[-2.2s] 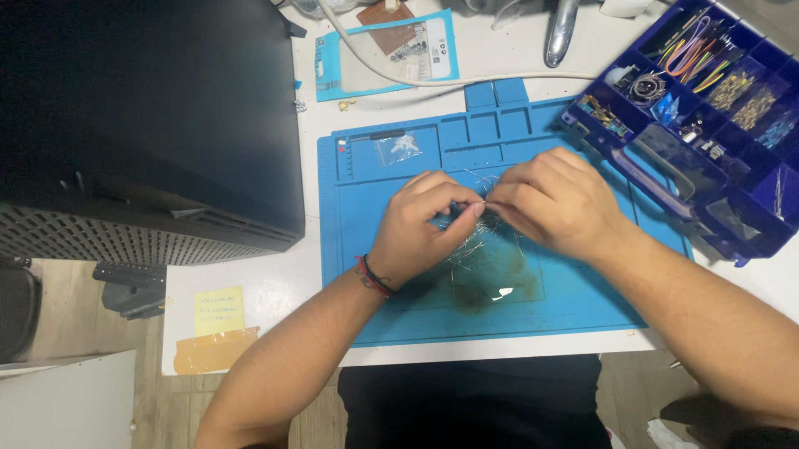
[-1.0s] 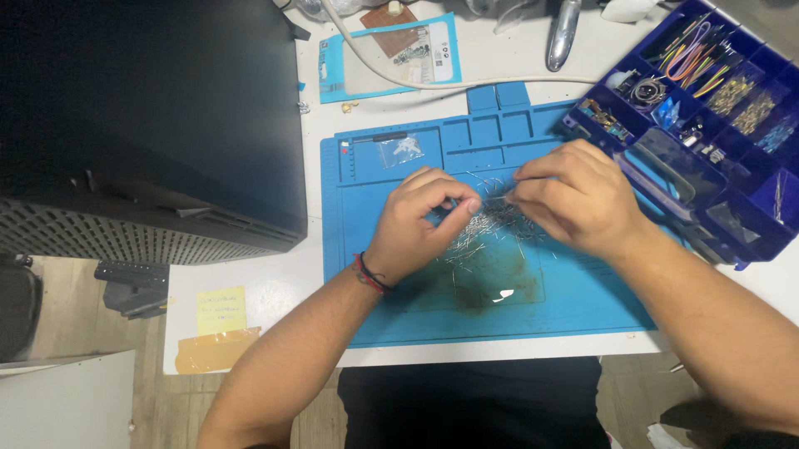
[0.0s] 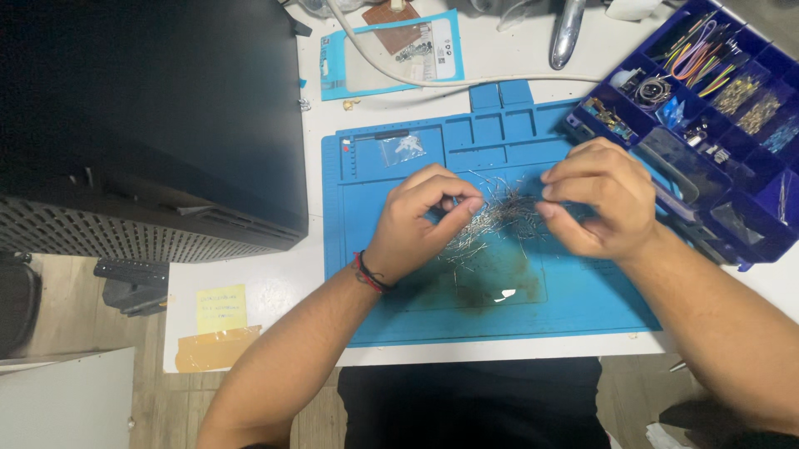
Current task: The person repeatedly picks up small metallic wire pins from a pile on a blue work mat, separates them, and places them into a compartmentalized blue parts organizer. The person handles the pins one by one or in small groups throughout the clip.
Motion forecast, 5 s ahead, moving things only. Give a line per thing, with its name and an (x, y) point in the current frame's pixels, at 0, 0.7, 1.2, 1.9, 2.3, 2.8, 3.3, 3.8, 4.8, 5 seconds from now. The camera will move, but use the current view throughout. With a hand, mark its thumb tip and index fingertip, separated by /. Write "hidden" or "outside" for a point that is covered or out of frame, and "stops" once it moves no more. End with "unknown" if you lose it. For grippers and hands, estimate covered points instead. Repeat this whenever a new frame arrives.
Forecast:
thin metal wire pin: (492, 200) (501, 204) (499, 213) (500, 224) (501, 223) (503, 218) hidden hidden hidden hidden
left hand: (477, 201)/(479, 198) (492, 213)/(493, 198) (495, 217)/(494, 210) (496, 225)/(493, 220) (493, 222)/(497, 225) (499, 222)/(502, 221) (478, 216)/(472, 192) (488, 229)/(482, 201) (463, 263)/(468, 228) (455, 263)/(462, 219)
right hand: (536, 205)/(540, 195) (507, 195)/(511, 194) (506, 214)/(507, 208) (506, 226)/(509, 219) (503, 225)/(508, 220) (501, 223)/(509, 218) (738, 80)/(758, 105) outside (510, 241)/(498, 187) (482, 233)/(494, 218)

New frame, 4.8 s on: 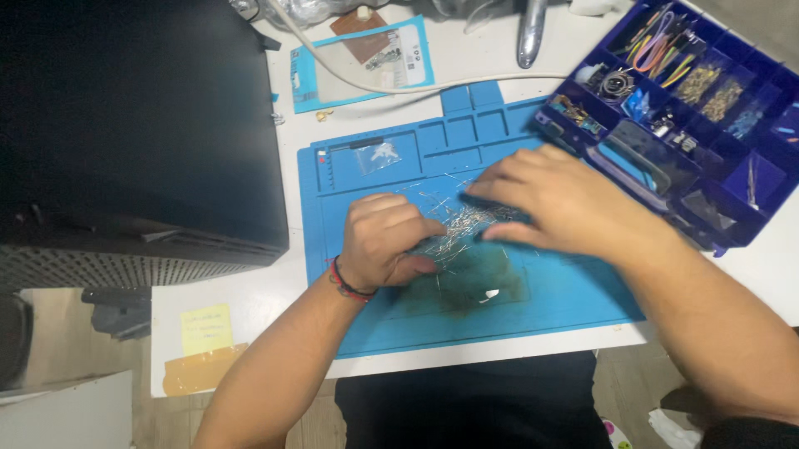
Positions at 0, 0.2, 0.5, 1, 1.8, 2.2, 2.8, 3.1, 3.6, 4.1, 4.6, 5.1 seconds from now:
thin metal wire pin: hidden hidden (457, 211) (462, 211) (464, 212) (464, 216) (468, 216) (474, 219) (473, 218) (478, 221) (468, 224) (476, 215)
left hand: (433, 270)/(440, 234) (426, 271)/(434, 226) (461, 240)/(448, 194) (459, 218)/(458, 203) (459, 215)/(453, 213) (460, 216)/(458, 213) (462, 219)/(466, 212) (465, 223)/(471, 218) (467, 223)/(469, 216) (471, 233)/(476, 219) (468, 226)/(471, 217) (454, 215)/(453, 214)
right hand: (484, 244)/(469, 192) (458, 237)/(469, 222) (463, 212)/(473, 212) (467, 208)/(465, 205) (465, 209)/(464, 206) (464, 215)/(459, 208) (471, 208)/(470, 211) (476, 210)/(473, 215) (475, 208)/(469, 203) (477, 208)/(475, 213) (468, 222)/(468, 220) (467, 220)/(475, 215)

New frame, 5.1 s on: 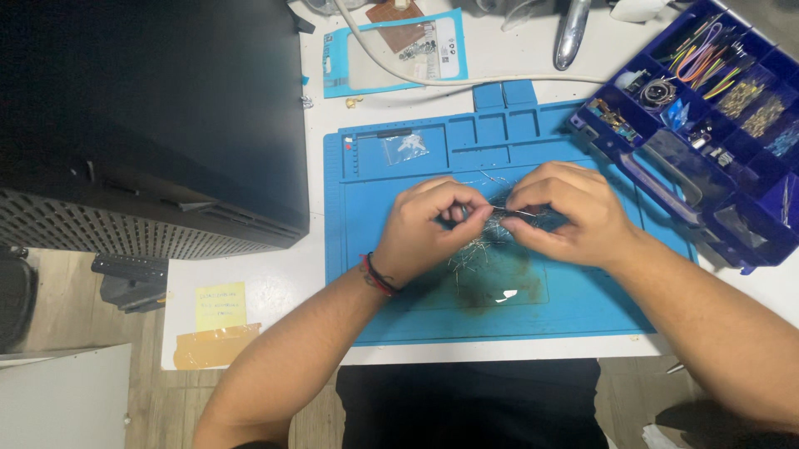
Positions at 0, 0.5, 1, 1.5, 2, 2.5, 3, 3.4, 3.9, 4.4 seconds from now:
left hand: (486, 209)/(485, 207) (495, 217)/(498, 207) (489, 208)/(494, 209) (491, 211)/(492, 208) (496, 218)/(494, 218) (494, 217)/(497, 216) (501, 218)/(505, 213) (495, 215)/(500, 214) stops

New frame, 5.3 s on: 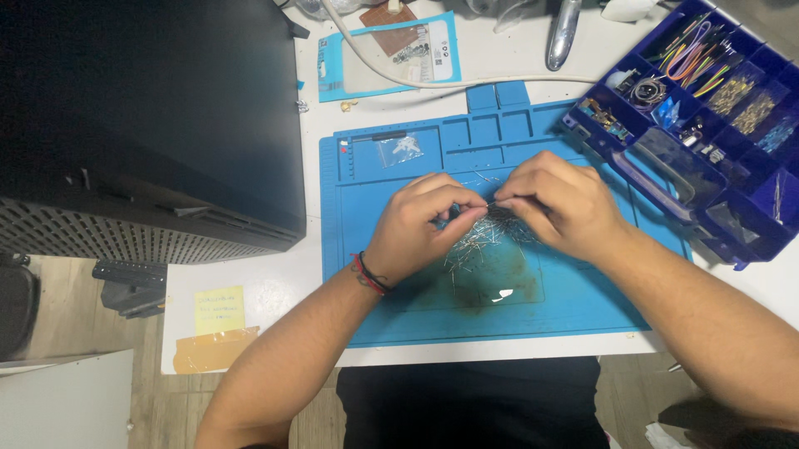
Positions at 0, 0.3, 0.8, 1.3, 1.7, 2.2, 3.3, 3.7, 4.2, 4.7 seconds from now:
thin metal wire pin: (492, 203) (513, 191) hidden hidden hidden hidden hidden hidden hidden hidden
thin metal wire pin: hidden hidden hidden hidden hidden (490, 214) (489, 202) (489, 203) (490, 201) (485, 185)
left hand: (481, 209)/(484, 205) (484, 214)/(481, 192) (491, 217)/(484, 203) (478, 236)/(490, 207) (472, 225)/(463, 223) (481, 218)/(481, 212) (481, 205)/(484, 197) (478, 207)/(480, 201) (481, 208)/(483, 202) (468, 187)/(470, 183)
right hand: (499, 196)/(496, 197) (527, 178)/(521, 186) outside (602, 139)/(602, 117) (495, 228)/(504, 217) (491, 214)/(501, 211) (492, 200)/(494, 198) (495, 198)/(493, 198) (492, 198)/(494, 194) (503, 183)/(496, 180)

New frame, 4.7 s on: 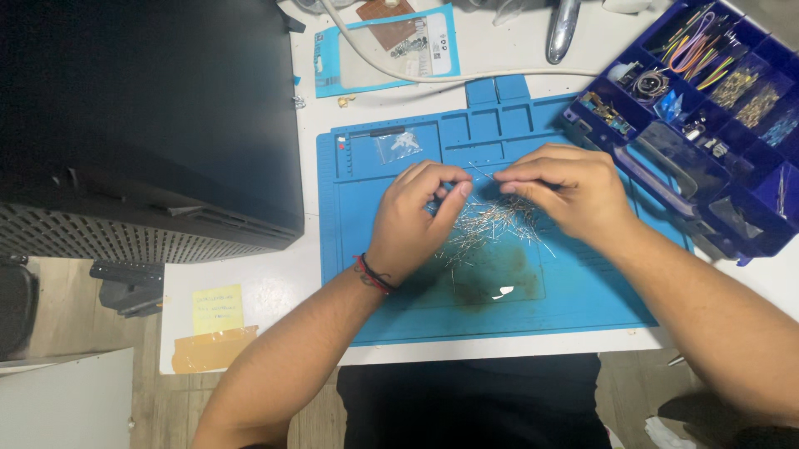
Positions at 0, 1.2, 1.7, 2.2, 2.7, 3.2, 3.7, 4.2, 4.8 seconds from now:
thin metal wire pin: (484, 182) (490, 196) stops
left hand: (467, 185)/(468, 181) (483, 202)/(482, 194) (481, 200)/(485, 193) stops
right hand: (502, 180)/(495, 178) (497, 193)/(497, 193) (498, 196)/(499, 199) (500, 196)/(501, 199) (498, 196)/(499, 198) stops

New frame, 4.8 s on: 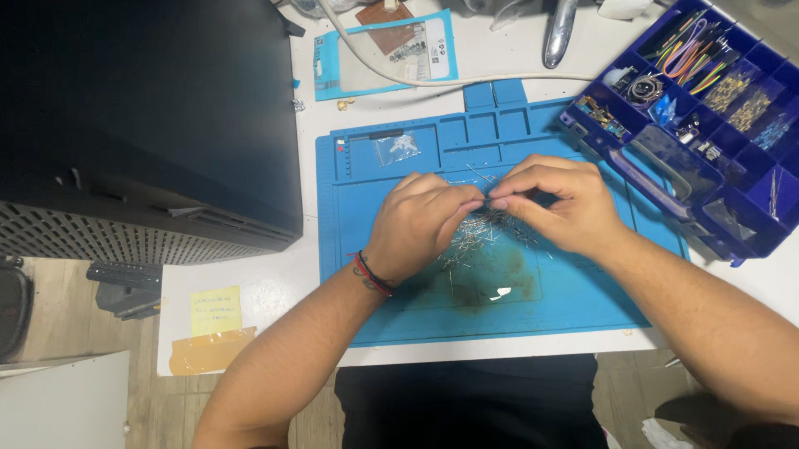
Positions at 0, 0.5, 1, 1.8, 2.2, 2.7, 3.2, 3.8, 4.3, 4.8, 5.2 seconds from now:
thin metal wire pin: hidden hidden hidden hidden (483, 211) (485, 201) (485, 198) (489, 190) (489, 208) (489, 212) (490, 218)
left hand: (474, 202)/(480, 194) (479, 212)/(477, 185) (483, 218)/(481, 195) (446, 196)/(455, 186) (472, 213)/(468, 189) (476, 208)/(474, 201) (471, 204)/(470, 200) (467, 206)/(468, 190) (481, 214)/(487, 208) stops
right hand: (493, 198)/(494, 197) (767, 52)/(772, 49) (774, 85)/outside (498, 236)/(494, 205) (490, 211)/(500, 208) (489, 209)/(493, 198) (486, 207)/(489, 188) (496, 186)/(496, 186) (491, 204)/(491, 205) (490, 210)/(500, 209) (491, 216)/(499, 217)

